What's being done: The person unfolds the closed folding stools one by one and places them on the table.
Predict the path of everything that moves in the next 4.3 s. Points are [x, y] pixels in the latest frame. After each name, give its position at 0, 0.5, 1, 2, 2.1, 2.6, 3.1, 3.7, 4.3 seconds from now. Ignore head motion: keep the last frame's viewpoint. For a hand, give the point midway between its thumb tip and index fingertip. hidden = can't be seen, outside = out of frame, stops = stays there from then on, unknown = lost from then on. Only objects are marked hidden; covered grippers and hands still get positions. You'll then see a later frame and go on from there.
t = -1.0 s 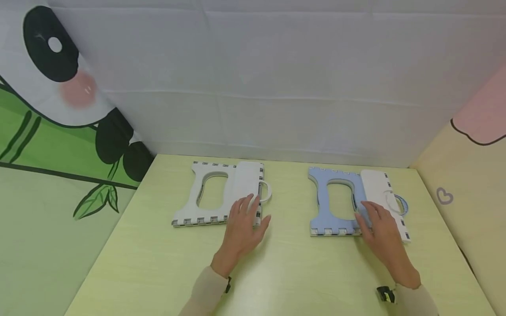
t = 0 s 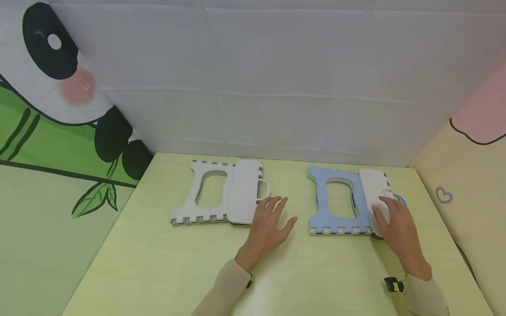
left hand: [284, 208] [297, 211] [306, 212] [326, 216] [327, 217] [332, 219] [339, 221] [341, 222] [341, 226]
right hand: [368, 204] [376, 201] [383, 199] [393, 200] [393, 200] [394, 201] [397, 201] [394, 202] [391, 203]

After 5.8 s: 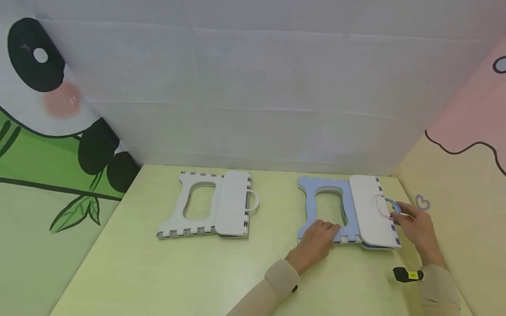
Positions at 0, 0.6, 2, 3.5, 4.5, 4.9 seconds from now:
blue and white folding stool: [349, 211] [354, 210] [362, 207] [364, 203] [363, 199] [362, 199]
left hand: [328, 235] [333, 234] [338, 234] stops
right hand: [385, 208] [393, 203] [402, 190] [400, 177] [392, 171] [386, 169]

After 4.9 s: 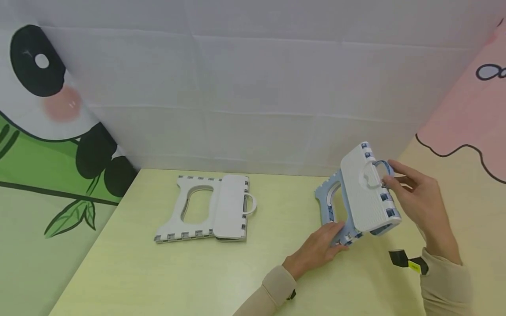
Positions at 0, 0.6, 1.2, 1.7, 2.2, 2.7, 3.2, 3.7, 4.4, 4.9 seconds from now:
right hand: [379, 170] [373, 168] [367, 167] [364, 165] [358, 166] [357, 167] [365, 172] [365, 185] [364, 202] [358, 212]

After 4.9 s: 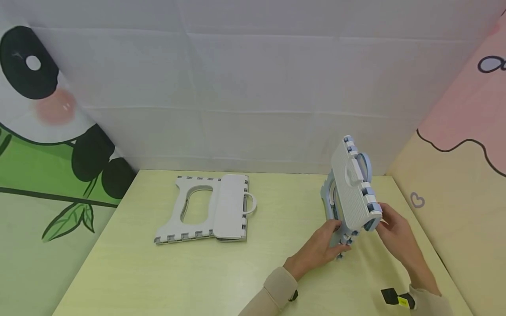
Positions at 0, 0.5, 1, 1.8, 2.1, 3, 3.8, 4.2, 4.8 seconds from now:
right hand: [360, 210] [355, 219] [349, 227] [345, 231] [345, 231] [343, 230] [345, 230] [349, 230] [353, 231]

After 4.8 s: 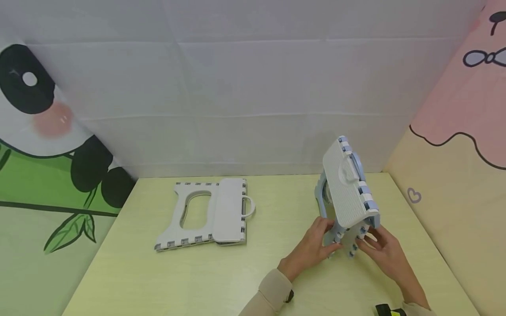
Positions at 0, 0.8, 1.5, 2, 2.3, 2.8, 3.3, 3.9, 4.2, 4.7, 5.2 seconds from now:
left hand: [331, 235] [329, 236] [325, 236] [323, 235] [322, 235] [319, 235] [318, 235] [316, 235] stops
right hand: [351, 228] [356, 229] [359, 229] [361, 228] [363, 229] [364, 229] stops

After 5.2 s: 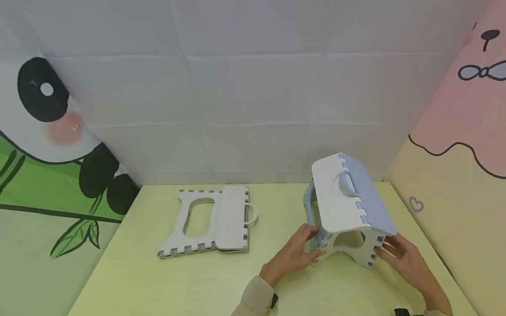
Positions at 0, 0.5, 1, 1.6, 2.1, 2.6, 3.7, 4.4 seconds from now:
left hand: [315, 241] [315, 240] [313, 238] [309, 228] [312, 224] [319, 223] [333, 226] [332, 225]
right hand: [368, 239] [367, 240] [371, 241] [381, 231] [388, 223] [386, 219] [367, 225] [368, 225]

